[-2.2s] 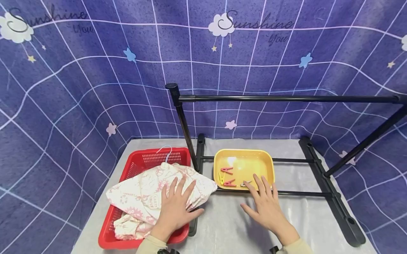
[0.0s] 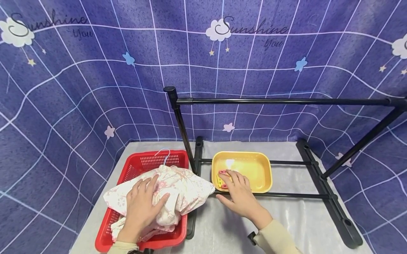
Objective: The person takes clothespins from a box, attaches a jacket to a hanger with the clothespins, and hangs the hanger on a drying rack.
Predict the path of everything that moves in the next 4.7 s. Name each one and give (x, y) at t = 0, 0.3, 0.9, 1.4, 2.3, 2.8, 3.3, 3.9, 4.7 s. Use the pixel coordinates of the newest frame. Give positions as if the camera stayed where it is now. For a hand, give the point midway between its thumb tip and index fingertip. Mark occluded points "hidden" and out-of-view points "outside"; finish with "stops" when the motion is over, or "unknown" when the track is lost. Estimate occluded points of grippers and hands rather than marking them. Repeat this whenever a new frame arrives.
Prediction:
left hand: (158, 186) (155, 185) (151, 185) (147, 185) (141, 182) stops
right hand: (213, 185) (210, 185) (205, 186) (199, 185) (192, 187) stops

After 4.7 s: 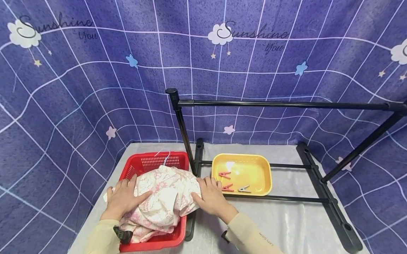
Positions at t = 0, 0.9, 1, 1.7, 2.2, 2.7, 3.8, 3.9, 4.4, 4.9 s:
light blue hanger: (165, 161) (159, 156) (158, 156) (154, 156) (152, 158) (151, 158) (146, 160) (145, 160) (142, 162) (142, 163)
left hand: (139, 183) (136, 182) (135, 182) (134, 185) (133, 188) (133, 190) (128, 189) stops

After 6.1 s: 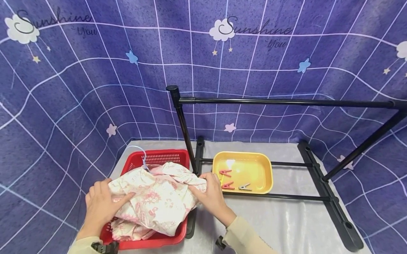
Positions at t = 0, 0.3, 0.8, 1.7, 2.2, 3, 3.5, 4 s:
light blue hanger: (144, 160) (145, 161) (145, 161) (147, 160) (148, 159) (152, 158) (155, 157) (157, 156)
left hand: (117, 188) (115, 189) (110, 193) (100, 189) stops

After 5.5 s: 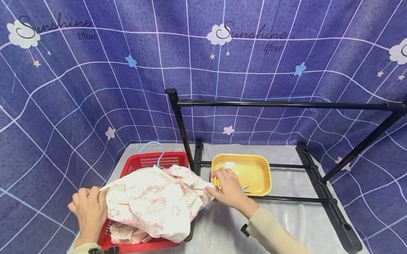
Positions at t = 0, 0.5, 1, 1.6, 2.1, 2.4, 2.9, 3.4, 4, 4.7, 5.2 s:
right hand: (205, 183) (210, 180) (215, 176) (219, 174) (220, 174) (221, 173) (221, 174) (221, 173) (222, 174) stops

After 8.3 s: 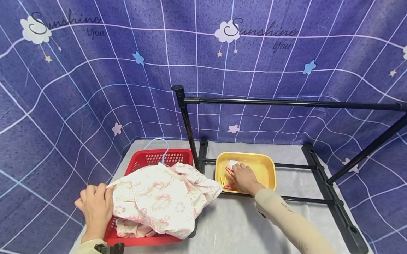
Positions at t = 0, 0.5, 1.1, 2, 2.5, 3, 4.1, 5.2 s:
red clothespin: (230, 171) (230, 171) (231, 172) (230, 176) (231, 177) (230, 178) (227, 175) (222, 174)

